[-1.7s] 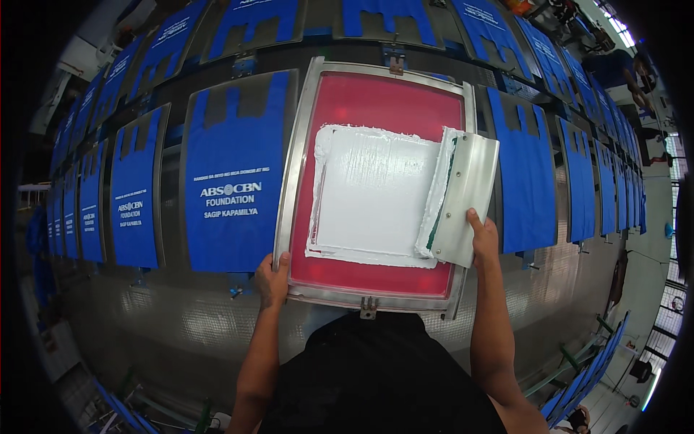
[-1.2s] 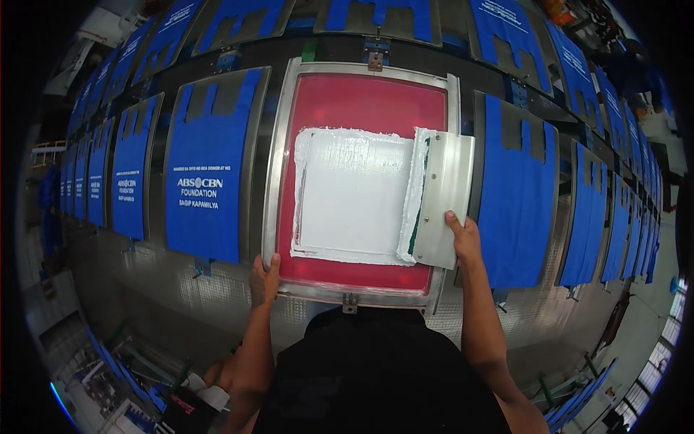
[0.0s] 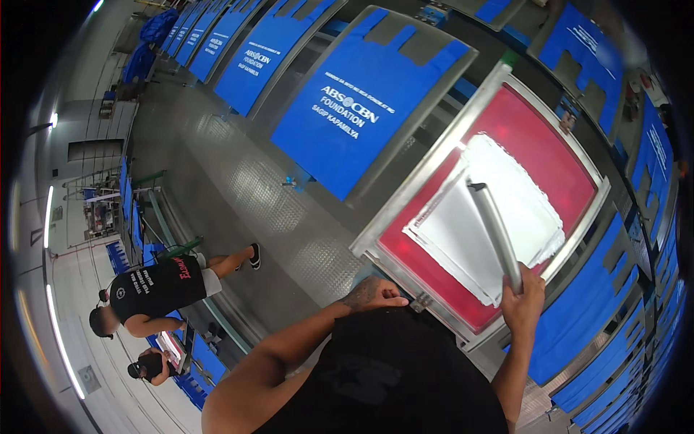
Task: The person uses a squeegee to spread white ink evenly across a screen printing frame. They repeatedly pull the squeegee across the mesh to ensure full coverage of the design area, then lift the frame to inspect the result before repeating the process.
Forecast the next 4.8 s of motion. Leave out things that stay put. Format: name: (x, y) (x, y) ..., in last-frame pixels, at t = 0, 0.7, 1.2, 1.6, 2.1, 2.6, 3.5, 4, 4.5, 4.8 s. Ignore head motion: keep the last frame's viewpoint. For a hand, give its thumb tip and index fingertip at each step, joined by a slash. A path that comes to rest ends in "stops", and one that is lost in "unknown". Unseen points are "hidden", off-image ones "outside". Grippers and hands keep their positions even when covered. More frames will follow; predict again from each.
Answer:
metal squeegee with green blade: (494, 233) (522, 224) (510, 213) (465, 227) (450, 278) (440, 282) (464, 257) (447, 281) (532, 185) (530, 172)
left hand: (406, 304)/(394, 304) (369, 209)/(354, 204) (366, 210)/(356, 205) (420, 207)/(425, 177) (406, 245)/(413, 232) (396, 258)/(405, 249) (421, 225)/(428, 217) (411, 251)/(416, 239) (497, 157)/(498, 133) (504, 150)/(509, 118)
right hand: (511, 281)/(520, 264) (506, 258)/(513, 259) (492, 251)/(500, 251) (495, 277)/(501, 256) (487, 317)/(494, 303) (469, 323)/(480, 313) (495, 298)/(506, 288) (482, 315)/(491, 304) (559, 230)/(569, 225) (561, 219)/(571, 211)

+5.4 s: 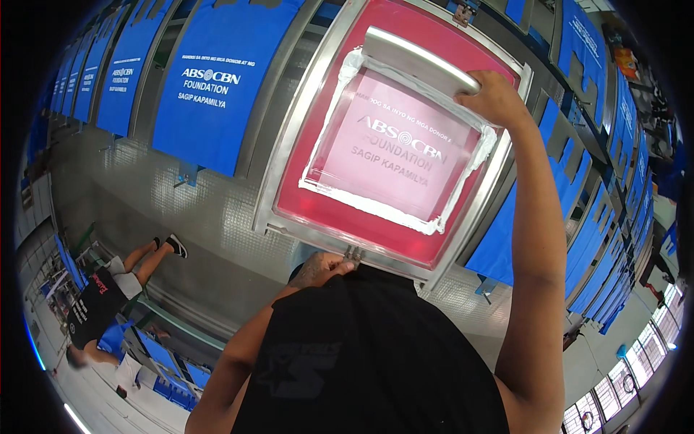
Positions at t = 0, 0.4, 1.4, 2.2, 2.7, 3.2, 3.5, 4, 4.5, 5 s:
aluminium screen printing frame with red mesh: (403, 132) (402, 128) (406, 131) (525, 211) (535, 209) (518, 200) (526, 204) stops
metal squeegee with green blade: (421, 65) (377, 169) (467, 176) (554, 244) (558, 227) (533, 210) (504, 268) (495, 278) (530, 208) (509, 254)
left hand: (350, 265)/(343, 273) (356, 264)/(349, 271) (259, 174)/(253, 194) (437, 236)/(417, 231) (448, 276)/(442, 269) (467, 297)/(462, 294) (477, 300)/(469, 291) (465, 268)/(469, 260) (500, 196)/(505, 182) (476, 244)/(482, 235)
right hand: (460, 98)/(464, 81) (431, 201)/(430, 180) (476, 188)/(462, 190) (557, 255)/(547, 250) (557, 246)/(555, 238) (540, 230)/(544, 220) (526, 281)/(525, 271) (517, 290)/(522, 283) (544, 239)/(553, 230) (530, 270)/(536, 264)

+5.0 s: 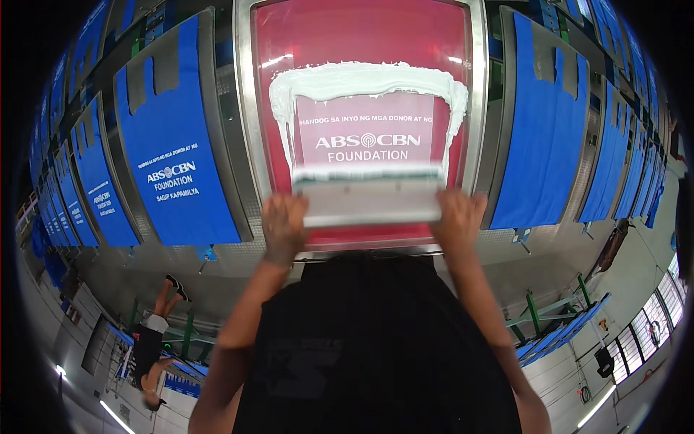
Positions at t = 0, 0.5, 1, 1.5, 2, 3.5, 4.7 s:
aluminium screen printing frame with red mesh: (365, 119) (365, 119) (365, 119) (365, 119) (354, 133) (467, 136) (526, 136)
metal squeegee with green blade: (369, 200) (370, 231) (373, 71) (352, 51) (344, 68) (536, 174) (564, 127)
left hand: (307, 210)/(303, 198) (312, 230)/(308, 219) (309, 86)/(291, 63) (347, 229)/(337, 233) (375, 269)/(370, 277) (354, 226)/(338, 232) (510, 251)/(504, 247)
right hand: (439, 203)/(439, 194) (435, 227)/(438, 216) (450, 88)/(460, 67) (423, 67)/(429, 34) (413, 86)/(407, 64) (541, 188)/(529, 183) (578, 160)/(577, 146)

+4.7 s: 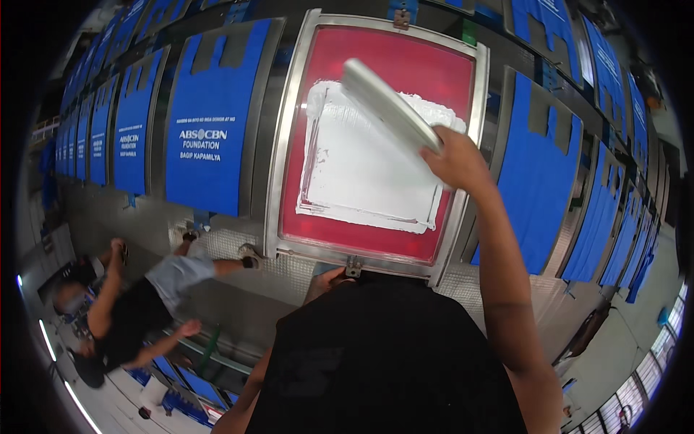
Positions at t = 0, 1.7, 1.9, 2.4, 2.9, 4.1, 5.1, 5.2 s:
metal squeegee with green blade: (393, 109) (378, 154) (385, 122) (385, 128) (367, 187) (372, 80) (448, 169) (449, 169)
left hand: (347, 275)/(345, 270) (324, 149)/(326, 149) (331, 122)/(331, 117) (331, 120)/(328, 114) (313, 185)/(317, 174) (354, 268)/(349, 276) (314, 239)/(302, 238) (274, 209)/(263, 210)
right hand: (428, 152)/(434, 137) (438, 187)/(445, 169) (450, 156)/(456, 137) (443, 160)/(448, 147) (428, 210)/(429, 198) (413, 98)/(416, 84) (449, 183)/(453, 182) (453, 178)/(448, 183)

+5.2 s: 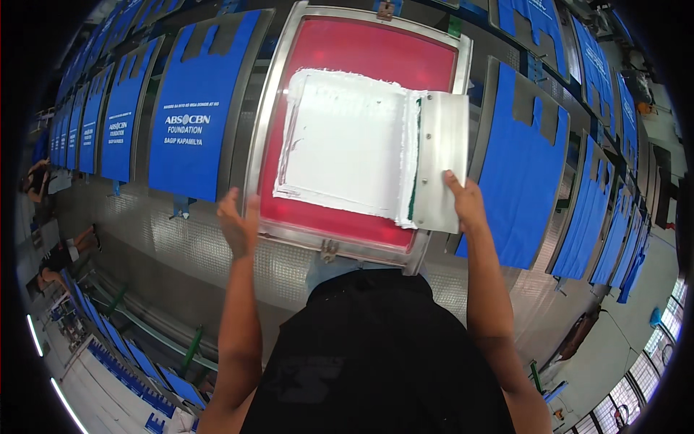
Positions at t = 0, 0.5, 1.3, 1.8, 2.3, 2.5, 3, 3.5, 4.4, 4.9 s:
aluminium screen printing frame with red mesh: (360, 128) (377, 139) (494, 174) (497, 177) (491, 172) (497, 174) stops
metal squeegee with green blade: (439, 162) (463, 184) (548, 209) (530, 170) (502, 211) (490, 246) (492, 254) (519, 178) (505, 221) (523, 156)
left hand: (259, 199)/(248, 201) (252, 208)/(251, 223) (417, 229)/(401, 233) (471, 292)/(467, 287) (467, 289)/(461, 289) (470, 286)/(457, 276) (461, 246)/(463, 249) (488, 163)/(486, 163) (460, 212)/(465, 199) (494, 146)/(491, 132)
right hand: (444, 170)/(438, 176) (472, 201)/(460, 200) (552, 222)/(543, 220) (547, 195)/(548, 181) (534, 233)/(531, 220) (523, 261)/(518, 247) (523, 265)/(529, 258) (541, 203)/(549, 191) (536, 241)/(543, 229) (545, 184)/(551, 174)

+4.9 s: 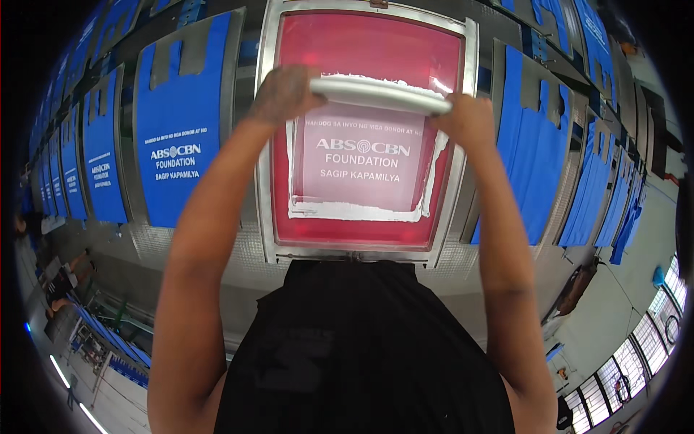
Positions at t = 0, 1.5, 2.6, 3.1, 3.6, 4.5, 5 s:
aluminium screen printing frame with red mesh: (364, 128) (362, 122) (422, 150) (505, 163) (505, 156) stops
metal squeegee with green blade: (380, 95) (351, 227) (504, 189) (558, 198) (557, 179) (501, 239) (505, 225)
left hand: (323, 98)/(313, 83) (360, 263)/(356, 270) (308, 241)/(307, 253) (421, 226)/(405, 224) (449, 249)/(438, 241) (481, 266)/(477, 268) (491, 236)/(490, 217)
right hand: (436, 124)/(449, 109) (398, 239)/(391, 227) (510, 201)/(496, 199) (561, 207)/(550, 204) (559, 194)/(553, 189) (533, 247)/(527, 235) (535, 239)/(539, 225)

